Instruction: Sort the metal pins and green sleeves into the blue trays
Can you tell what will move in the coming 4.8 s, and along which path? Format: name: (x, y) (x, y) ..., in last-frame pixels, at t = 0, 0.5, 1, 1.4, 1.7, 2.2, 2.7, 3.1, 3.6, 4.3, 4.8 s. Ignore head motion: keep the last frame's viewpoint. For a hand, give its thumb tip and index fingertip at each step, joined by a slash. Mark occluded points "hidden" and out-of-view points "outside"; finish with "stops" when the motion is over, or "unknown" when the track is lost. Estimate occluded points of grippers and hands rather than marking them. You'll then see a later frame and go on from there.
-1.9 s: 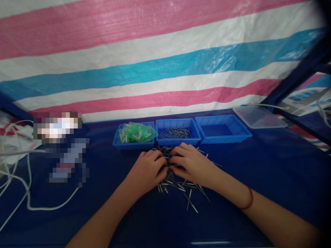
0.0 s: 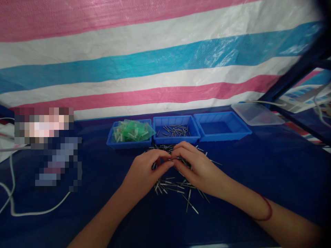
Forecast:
thin metal pin: (172, 159) (171, 154) (178, 128) hidden hidden hidden hidden hidden hidden hidden hidden
left hand: (173, 164)/(171, 160) (167, 158)/(169, 155) (170, 169)/(171, 167) (170, 177)/(168, 178) (166, 156)/(166, 159) (174, 159)/(174, 160) (171, 159)/(170, 159) (169, 158)/(168, 156) (154, 162)/(159, 162) (158, 175)/(158, 176) (166, 167)/(167, 168)
right hand: (175, 161)/(172, 164) (174, 157)/(173, 155) (180, 134)/(181, 130) (183, 141)/(181, 131) (175, 157)/(174, 156) (174, 158)/(172, 156) (175, 157)/(171, 155) (176, 155)/(174, 158) (174, 158)/(169, 158) (162, 172)/(163, 172) (170, 164)/(169, 164)

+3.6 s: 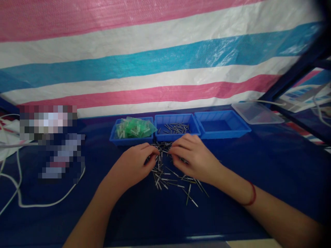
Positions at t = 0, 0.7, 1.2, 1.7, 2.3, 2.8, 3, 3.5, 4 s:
thin metal pin: hidden hidden (166, 158) (170, 151) (170, 148) (176, 129) hidden hidden hidden
left hand: (155, 157)/(160, 157) (160, 169)/(160, 171) (167, 162)/(168, 163) (172, 156)/(172, 158) (168, 152)/(167, 152) (149, 147)/(152, 147) (148, 153)/(150, 152) (150, 151)/(154, 149) (152, 153)/(155, 149)
right hand: (174, 153)/(170, 153) (163, 167)/(165, 167) (170, 159)/(170, 159) (173, 154)/(174, 156) (176, 151)/(172, 151) (180, 132)/(179, 130) (172, 149)/(166, 145) (168, 161)/(161, 158) (168, 160)/(162, 155)

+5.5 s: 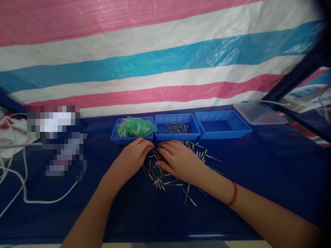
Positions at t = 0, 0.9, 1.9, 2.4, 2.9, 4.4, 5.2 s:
thin metal pin: hidden hidden (173, 143) (171, 133) hidden hidden hidden
left hand: (150, 147)/(154, 149) (147, 140)/(150, 140) (172, 148)/(172, 145) (166, 146)/(163, 136) (168, 158)/(172, 156) (170, 154)/(171, 156) (171, 155)/(173, 155)
right hand: (158, 163)/(158, 154) (178, 140)/(169, 135) (173, 147)/(170, 146) (174, 138)/(170, 135) (177, 154)/(178, 157) (174, 154)/(170, 154) (175, 153)/(169, 154)

